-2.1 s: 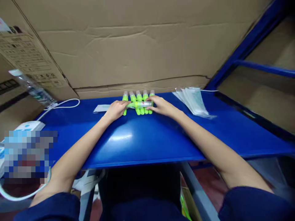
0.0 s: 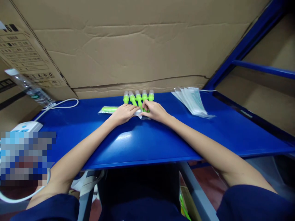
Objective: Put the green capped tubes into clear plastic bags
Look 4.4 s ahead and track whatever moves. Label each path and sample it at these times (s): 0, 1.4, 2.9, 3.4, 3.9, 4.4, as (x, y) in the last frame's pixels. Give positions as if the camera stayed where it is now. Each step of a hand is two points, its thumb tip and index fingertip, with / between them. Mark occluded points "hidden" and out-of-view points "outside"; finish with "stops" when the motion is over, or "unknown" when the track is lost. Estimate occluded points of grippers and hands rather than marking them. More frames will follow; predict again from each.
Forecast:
clear plastic bag: (122, 112) (124, 108) (119, 106) (122, 108) (124, 108) (124, 109)
left hand: (136, 115)/(139, 108) (135, 111)/(143, 109) (133, 107)/(136, 105) (135, 111)/(141, 107) (136, 109)/(136, 107) (134, 108)/(136, 109)
right hand: (139, 114)/(143, 110) (144, 107)/(146, 109) (144, 103)/(142, 98) (141, 109)/(135, 103) (140, 109)/(136, 103) (138, 111)/(136, 105)

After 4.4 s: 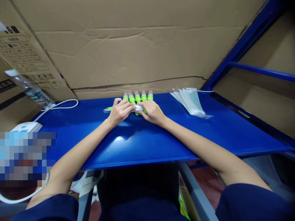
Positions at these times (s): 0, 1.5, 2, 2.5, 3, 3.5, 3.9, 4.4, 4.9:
green tube with clear cap: (124, 109) (125, 110) (124, 111) (104, 109) (109, 109) stops
clear plastic bag: (124, 109) (126, 111) (126, 112) (104, 109) (109, 110) stops
clear plastic bag: hidden hidden hidden hidden hidden hidden (183, 102) (177, 100) (174, 99)
left hand: (133, 108)/(135, 109) (128, 102)/(129, 103) (130, 114)/(127, 106) (109, 97)/(104, 100) (109, 101)/(104, 102) (109, 97)/(107, 100) stops
right hand: (137, 111)/(136, 105) (139, 112)/(135, 107) (138, 110)/(133, 107) (141, 108)/(135, 103) (145, 103)/(142, 98) (179, 102)/(187, 93) (179, 98)/(179, 94) (175, 96)/(171, 97) (170, 98)/(167, 100)

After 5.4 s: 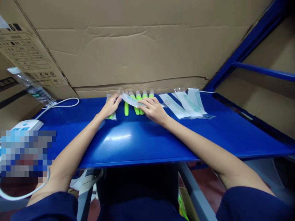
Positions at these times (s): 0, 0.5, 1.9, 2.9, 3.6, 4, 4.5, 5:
green tube with clear cap: (151, 101) hidden (151, 103) (149, 113) (145, 102) (138, 105) (129, 106) (125, 109)
clear plastic bag: (135, 103) (135, 102) (112, 109) (107, 108) (108, 107) (108, 108) (109, 106) (112, 107)
left hand: (122, 96)/(123, 100) (123, 102)/(123, 99) (132, 112)/(130, 101) (127, 108)/(125, 100) (128, 109)/(126, 100) (128, 109)/(127, 102) (127, 110)/(128, 102) (132, 112)/(131, 104)
right hand: (141, 107)/(137, 108) (138, 109)/(139, 105) (154, 104)/(146, 102) (158, 109)/(151, 107) (158, 104)/(153, 100) (148, 108)/(147, 102) (143, 108)/(141, 103) (138, 112)/(141, 108)

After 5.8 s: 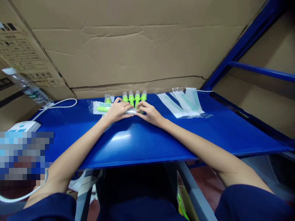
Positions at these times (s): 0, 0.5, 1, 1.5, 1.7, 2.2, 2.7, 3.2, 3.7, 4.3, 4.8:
green tube with clear cap: (116, 110) (113, 112) (114, 112) (125, 115) (130, 120) (130, 127) (131, 127) (130, 127) (133, 127) (134, 130) (134, 130)
clear plastic bag: (113, 109) (113, 112) (115, 112) (125, 115) (129, 122) (130, 130) (130, 131) (130, 131) (133, 131) (134, 133) (134, 133)
left hand: (134, 115)/(133, 109) (131, 113)/(131, 108) (135, 117)/(133, 106) (132, 109)/(129, 107) (136, 109)/(133, 112) (140, 110)/(138, 110) (136, 103)/(135, 108) (133, 104)/(131, 102) (129, 99)/(130, 104) (136, 106)/(129, 101) (136, 101)/(130, 107)
right hand: (135, 113)/(135, 114) (133, 117)/(132, 112) (134, 113)/(135, 113) (142, 100)/(144, 101) (143, 100)/(144, 100) (139, 102)/(142, 101) (137, 104)/(137, 105) (137, 105)/(135, 103) (139, 104)/(139, 106) (133, 107)/(136, 109) (136, 108)/(139, 108)

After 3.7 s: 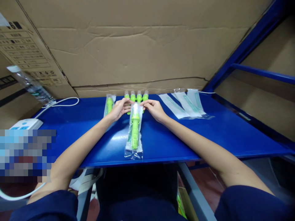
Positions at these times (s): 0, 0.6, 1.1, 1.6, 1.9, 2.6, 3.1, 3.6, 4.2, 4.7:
green tube with clear cap: (135, 126) (136, 129) (136, 129) (136, 129) (136, 129) (136, 129) (137, 130) (137, 130) (134, 113) (127, 106)
clear plastic bag: (135, 130) (136, 133) (136, 133) (135, 133) (135, 132) (136, 133) (136, 133) (137, 133) (134, 113) (127, 106)
left hand: (131, 99)/(132, 103) (139, 106)/(131, 101) (138, 101)/(133, 107) (137, 99)/(138, 107) (138, 100)/(137, 106) (138, 102)/(137, 109) (139, 102)/(137, 108) (138, 101)/(132, 109) (126, 94)/(126, 95) (125, 99)/(120, 92)
right hand: (141, 104)/(141, 106) (136, 107)/(138, 109) (138, 107)/(141, 108) (139, 107)/(140, 107) (138, 103)/(137, 108) (139, 105)/(139, 110) (139, 104)/(142, 110) (140, 103)/(143, 109) (132, 113)/(135, 114) (133, 114)/(132, 108)

